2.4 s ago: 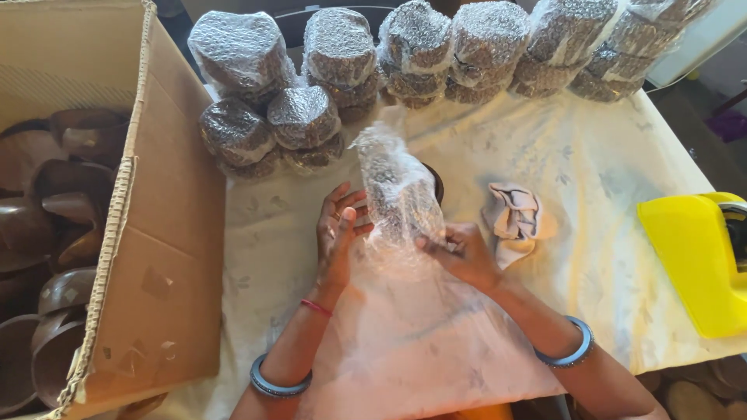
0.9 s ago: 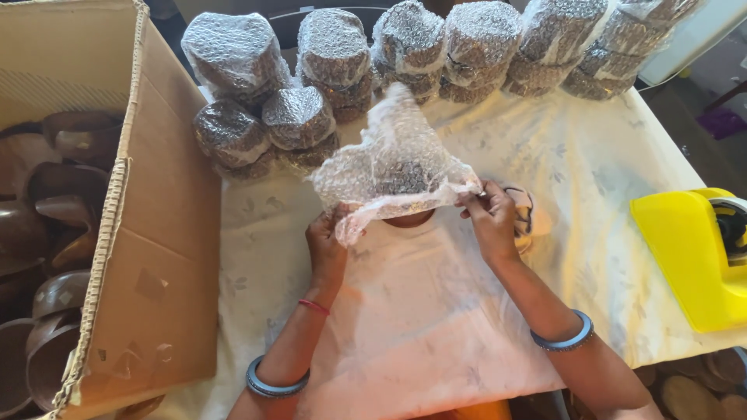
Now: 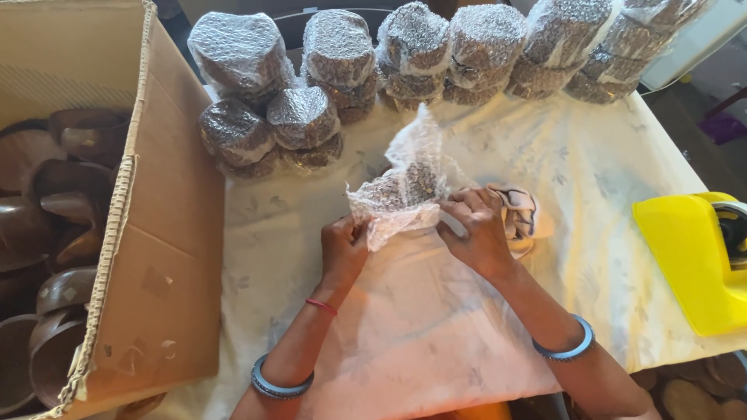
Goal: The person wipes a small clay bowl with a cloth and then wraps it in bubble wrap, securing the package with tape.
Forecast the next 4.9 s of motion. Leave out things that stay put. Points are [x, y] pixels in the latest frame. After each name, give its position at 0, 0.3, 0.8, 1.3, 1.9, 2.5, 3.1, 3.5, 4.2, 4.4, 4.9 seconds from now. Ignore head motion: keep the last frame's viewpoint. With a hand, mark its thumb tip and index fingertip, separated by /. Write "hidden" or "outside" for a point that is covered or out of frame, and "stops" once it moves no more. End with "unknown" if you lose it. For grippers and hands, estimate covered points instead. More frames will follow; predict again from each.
bubble wrap sheet: [405, 190] [405, 190] [406, 200] [396, 198] [404, 191] [400, 200] [408, 206] [416, 186] [409, 162] [418, 184] [424, 186]
left hand: [375, 219]/[360, 233] [370, 212]/[364, 234] [368, 216]/[374, 226] [371, 216]/[374, 222] [369, 211]/[357, 236] [358, 211]/[358, 211] [354, 197]/[339, 171] [439, 211]/[427, 168] [431, 218]/[425, 176] [436, 212]/[415, 165] [416, 189]/[399, 157]
right hand: [440, 227]/[439, 204] [438, 225]/[439, 216] [439, 224]/[446, 222] [441, 216]/[446, 211] [450, 210]/[453, 186] [448, 208]/[457, 190] [453, 190]/[457, 173] [457, 187]/[464, 172] [395, 181]/[395, 158] [434, 165]/[433, 154] [458, 159]/[460, 154]

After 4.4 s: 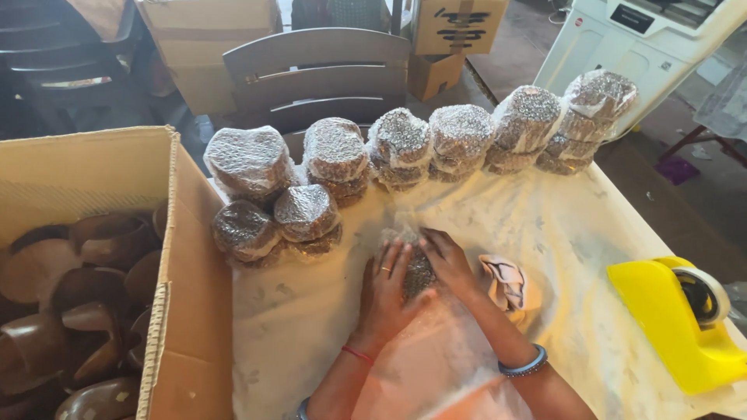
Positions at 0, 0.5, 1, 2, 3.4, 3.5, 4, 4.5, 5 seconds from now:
small brown clay bowl: [409, 271] [414, 267] [413, 269] [409, 265] [411, 292] [421, 297] [413, 303] [417, 299] [417, 293]
bubble wrap sheet: [409, 261] [414, 263] [412, 265] [409, 259] [406, 290] [413, 279] [404, 265] [410, 278] [405, 274]
left hand: [429, 290]/[405, 246] [408, 269]/[389, 239] [390, 263]/[380, 238] [429, 283]/[414, 246] [401, 302]/[386, 252] [389, 287]/[392, 267] [385, 321]/[380, 297] [365, 314]/[364, 301] [372, 313]/[368, 295]
right hand: [421, 241]/[420, 230] [443, 233]/[444, 227] [432, 236]/[437, 222] [421, 250]/[425, 231] [422, 290]/[427, 244] [439, 272]/[425, 260] [450, 280]/[451, 268] [465, 277]/[474, 265] [414, 326]/[427, 268]

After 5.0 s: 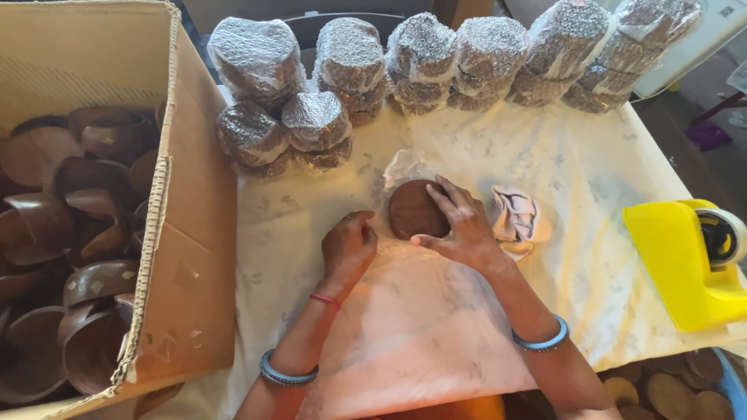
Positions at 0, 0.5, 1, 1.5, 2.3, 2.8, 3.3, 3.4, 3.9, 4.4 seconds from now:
small brown clay bowl: [419, 210] [415, 211] [423, 210] [429, 210] [438, 208] stops
bubble wrap sheet: [409, 192] [408, 198] [405, 206] [431, 208] [432, 200] stops
left hand: [372, 229]/[369, 212] [362, 222]/[366, 212] [356, 217]/[355, 207] [402, 257]/[408, 228] [457, 253]/[457, 216] stops
right hand: [413, 241]/[432, 187] [410, 247]/[434, 185] [432, 231]/[446, 185] [483, 203]/[481, 188] [486, 194]/[483, 184] [493, 194]/[494, 173] [495, 205]/[484, 186] [488, 213]/[477, 194] [496, 197]/[496, 188] [490, 191]/[479, 188]

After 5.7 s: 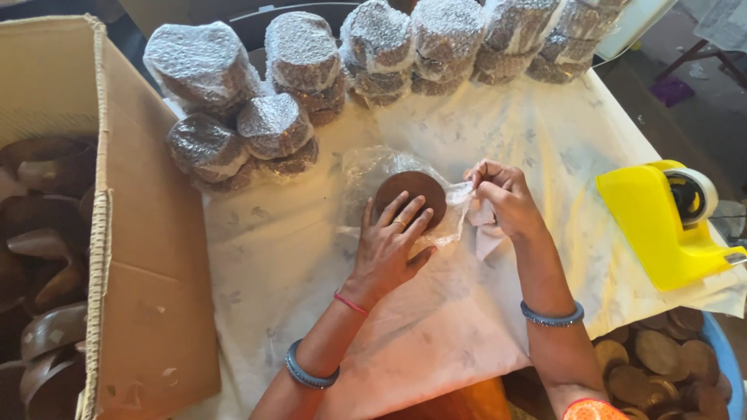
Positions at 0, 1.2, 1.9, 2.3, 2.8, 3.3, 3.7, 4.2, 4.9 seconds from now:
bubble wrap sheet: [405, 196] [417, 206] [384, 193] [399, 201] [407, 209] [400, 201] [410, 207] stops
left hand: [432, 249]/[428, 211] [420, 172]/[419, 171] [412, 219]/[417, 185] [404, 212]/[414, 205] [412, 216]/[414, 205] [417, 227]/[411, 206] [409, 213]/[409, 207] [408, 215]/[412, 202] [380, 192]/[378, 186]
right hand: [480, 188]/[476, 187] [470, 198]/[464, 183] [417, 227]/[416, 213] [454, 217]/[456, 210] [453, 257]/[455, 260] [427, 194]/[421, 202] [453, 230]/[455, 218] [422, 219]/[429, 182] [418, 213]/[422, 179]

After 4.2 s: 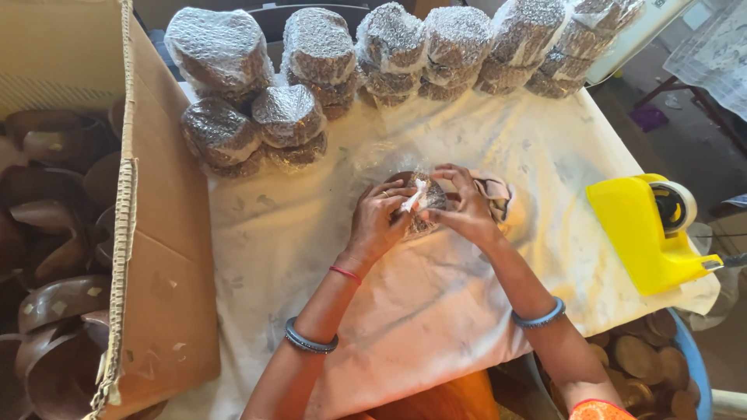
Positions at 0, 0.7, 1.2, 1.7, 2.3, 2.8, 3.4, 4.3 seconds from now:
bubble wrap sheet: [412, 198] [409, 202] [409, 197] [396, 191] [397, 189] [399, 199] [400, 201] [405, 203]
left hand: [411, 209]/[415, 198] [389, 184]/[387, 178] [426, 224]/[422, 198] [426, 226]/[424, 201] [420, 221]/[419, 200] [365, 214]/[354, 197] [368, 219]/[365, 213] [380, 235]/[391, 202]
right hand: [424, 215]/[432, 180] [420, 209]/[425, 177] [442, 188]/[443, 164] [426, 170]/[426, 168] [419, 208]/[420, 186] stops

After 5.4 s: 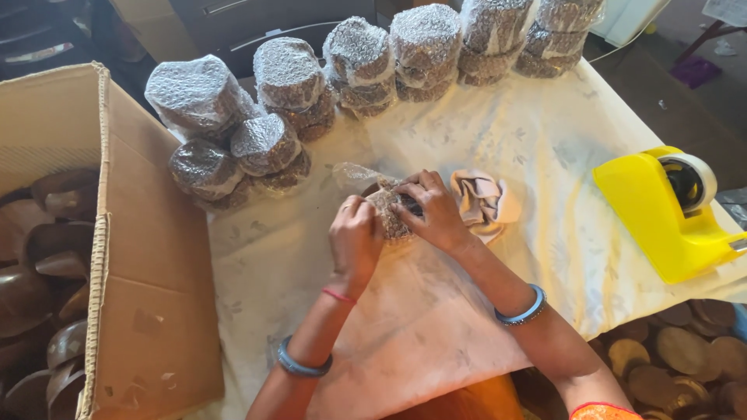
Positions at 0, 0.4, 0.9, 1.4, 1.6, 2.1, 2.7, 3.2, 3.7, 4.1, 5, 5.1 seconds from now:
left hand: [374, 210]/[369, 211] [390, 239]/[381, 216] [383, 238]/[377, 208] [354, 193]/[329, 168] [354, 185]/[347, 177] [353, 176]/[348, 178] [356, 205]/[353, 189] [373, 216]/[362, 189] [378, 224]/[355, 191] [346, 194]/[331, 151] [382, 216]/[379, 199] [384, 221]/[381, 198]
right hand: [396, 208]/[397, 191] [395, 205]/[396, 189] [381, 216]/[395, 189] [382, 217]/[396, 190] [381, 217]/[397, 190] [380, 217]/[395, 190] [381, 218]/[394, 191] [383, 215]/[396, 175] [387, 222]/[365, 201] [390, 222]/[373, 205] [393, 220]/[383, 201] [393, 220]/[384, 201]

